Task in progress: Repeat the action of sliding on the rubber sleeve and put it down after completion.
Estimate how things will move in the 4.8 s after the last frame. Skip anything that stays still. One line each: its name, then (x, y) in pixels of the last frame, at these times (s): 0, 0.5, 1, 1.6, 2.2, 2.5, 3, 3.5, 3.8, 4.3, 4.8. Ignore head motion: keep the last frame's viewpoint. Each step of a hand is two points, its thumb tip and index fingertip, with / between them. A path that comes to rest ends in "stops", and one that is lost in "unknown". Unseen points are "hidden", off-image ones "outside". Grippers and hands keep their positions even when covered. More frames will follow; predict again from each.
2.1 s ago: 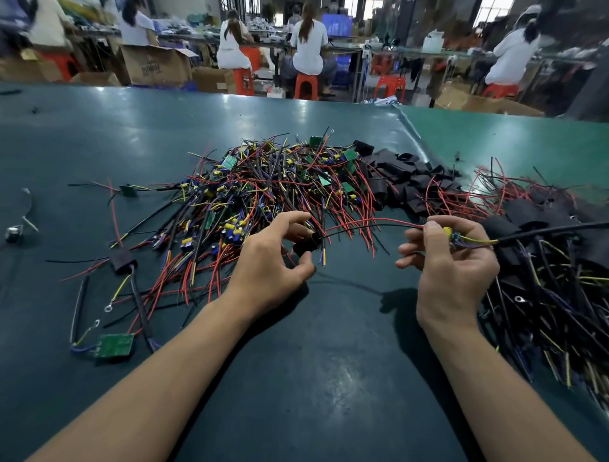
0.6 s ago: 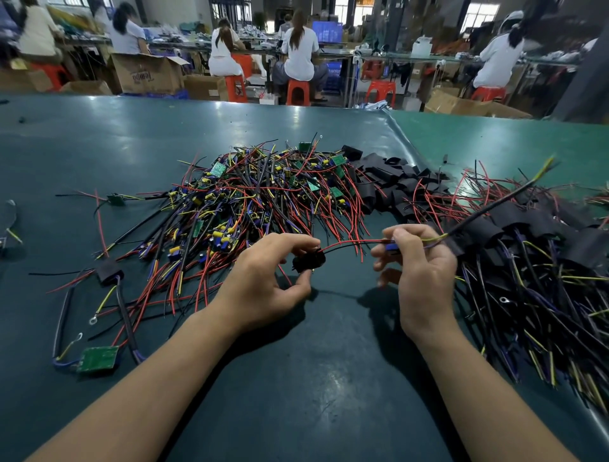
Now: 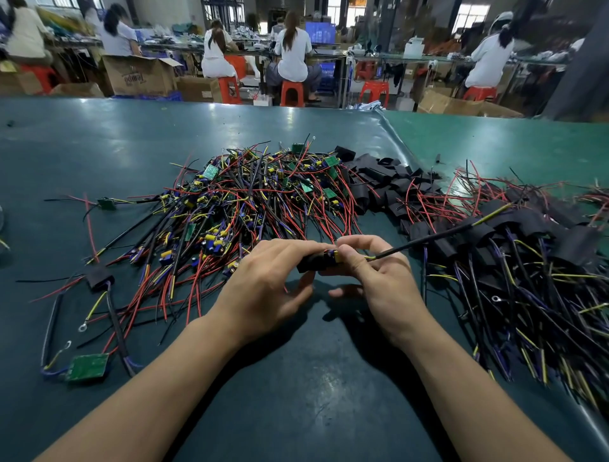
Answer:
left hand: (309, 282)/(324, 245) (312, 274)/(321, 248) (313, 274)/(317, 245) (311, 279)/(320, 247) (319, 274)/(325, 243) (320, 272)/(327, 233) (305, 261)/(300, 222) (312, 262)/(302, 238) (309, 261)/(307, 236) (306, 266)/(306, 243) (306, 266)/(303, 240)
right hand: (339, 247)/(336, 247) (347, 246)/(347, 248) (346, 252)/(342, 249) (331, 267)/(336, 263) (337, 266)/(331, 252) (334, 263)/(338, 251) (344, 256)/(349, 242) (339, 261)/(343, 252) (343, 261)/(353, 253) (346, 262)/(357, 255) (339, 268)/(326, 248)

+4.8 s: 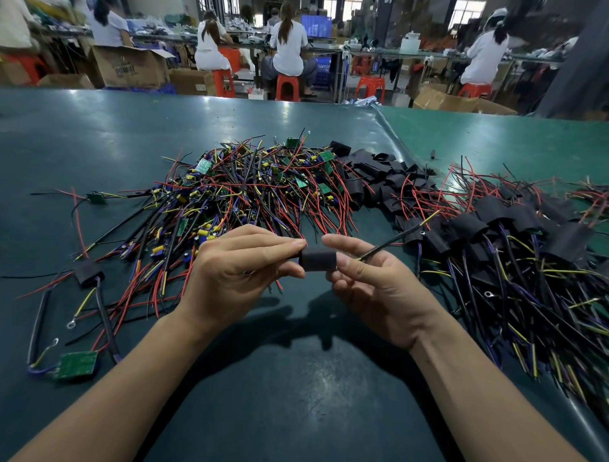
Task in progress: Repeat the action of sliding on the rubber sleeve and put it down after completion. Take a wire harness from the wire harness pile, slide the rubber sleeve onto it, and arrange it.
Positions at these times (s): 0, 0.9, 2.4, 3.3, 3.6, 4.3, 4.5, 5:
wire harness with small circuit board: (325, 260) (411, 216) hidden hidden (329, 249) (358, 226) (320, 249) (317, 234)
black rubber sleeve: (318, 260) (407, 214) hidden hidden hidden hidden hidden hidden
left hand: (300, 261)/(297, 234) (298, 251)/(298, 236) (264, 250)/(253, 221) (251, 232)/(264, 213) (312, 266)/(328, 260) (322, 265)/(316, 225) (302, 241)/(313, 220) (279, 225)/(296, 227)
right hand: (333, 263)/(320, 243) (398, 212)/(390, 221) (378, 226)/(362, 241) (373, 226)/(361, 239) (321, 262)/(319, 219) (377, 211)/(341, 213) (332, 235)/(308, 232) (344, 230)/(327, 236)

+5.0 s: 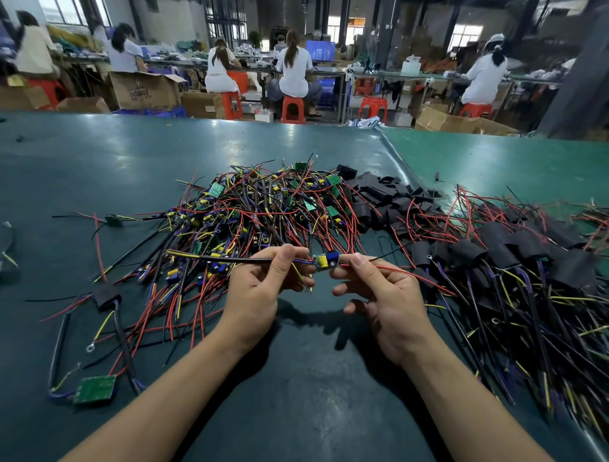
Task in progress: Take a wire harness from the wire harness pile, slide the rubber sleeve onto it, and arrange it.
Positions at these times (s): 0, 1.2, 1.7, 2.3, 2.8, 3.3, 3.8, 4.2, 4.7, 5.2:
wire harness with small circuit board: (326, 260) (320, 254) (292, 242) (304, 299) (343, 282) (403, 263) (397, 263) (397, 264) (411, 265) (411, 266)
black rubber sleeve: hidden hidden hidden hidden hidden hidden hidden (303, 264) (303, 315) (298, 303)
left hand: (290, 252)/(306, 253) (294, 255)/(308, 251) (263, 240)/(275, 241) (306, 275)/(319, 263) (304, 259)/(314, 257) (371, 219)/(370, 214) (355, 223)/(358, 210) (300, 282)/(311, 254) (323, 327)/(312, 293) (313, 319)/(304, 297)
right hand: (353, 257)/(336, 262) (372, 248)/(357, 256) (400, 246)/(386, 246) (351, 259)/(338, 280) (338, 269)/(335, 264) (396, 257)/(399, 251) (391, 254)/(391, 253) (370, 262)/(383, 253) (379, 262)/(395, 251) (381, 259)/(399, 250)

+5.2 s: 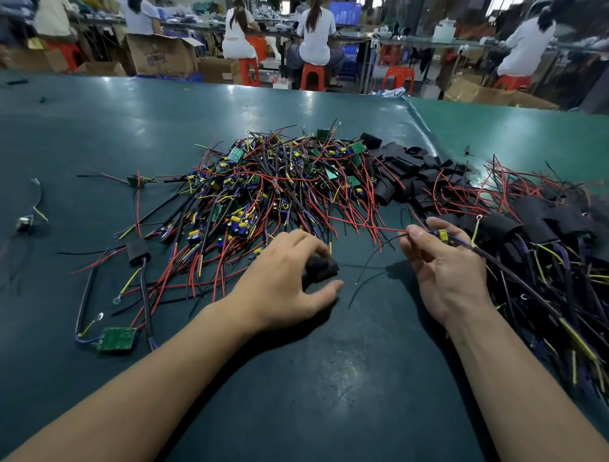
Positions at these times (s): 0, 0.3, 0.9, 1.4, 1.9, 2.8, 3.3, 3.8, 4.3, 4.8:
wire harness with small circuit board: (442, 236) (443, 234) (463, 231) (436, 229) (430, 230) (434, 234) (425, 229) (412, 236) (369, 250) (357, 243)
black rubber sleeve: (321, 269) (315, 259) (333, 259) (316, 240) (311, 234) (312, 238) (315, 240) (326, 245) (340, 257) (334, 249)
left hand: (336, 285)/(327, 263) (331, 271)/(331, 247) (348, 273)/(334, 224) (332, 247)/(306, 210) (328, 240)/(300, 213) (326, 246)/(306, 214) (326, 252)/(317, 215) (331, 259)/(330, 219) (349, 271)/(348, 229) (344, 262)/(339, 227)
right hand: (409, 229)/(429, 219) (408, 229)/(427, 222) (427, 217)/(447, 214) (400, 225)/(418, 216) (393, 231)/(404, 221) (397, 243)/(410, 231) (398, 228)/(402, 228) (384, 231)/(386, 230) (373, 230)/(372, 238) (365, 244)/(359, 235)

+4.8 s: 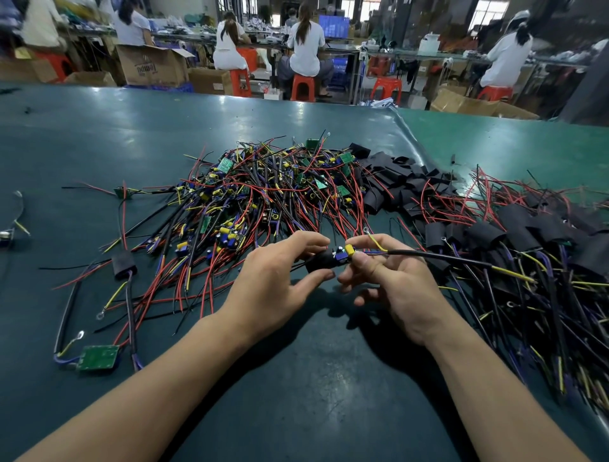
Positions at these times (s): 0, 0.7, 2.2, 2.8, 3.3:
wire harness with small circuit board: (344, 253) (341, 262) (336, 257) (339, 251) (340, 238)
black rubber sleeve: (322, 260) (321, 264) (327, 256) (328, 248) (332, 238)
left hand: (332, 273)/(325, 238) (326, 276)/(330, 247) (326, 256)/(326, 245) (323, 260)/(321, 242) (328, 271)/(328, 237)
right hand: (353, 254)/(346, 246) (342, 275)/(343, 258) (337, 266)/(336, 247) (342, 263)/(344, 246) (338, 255)/(343, 222)

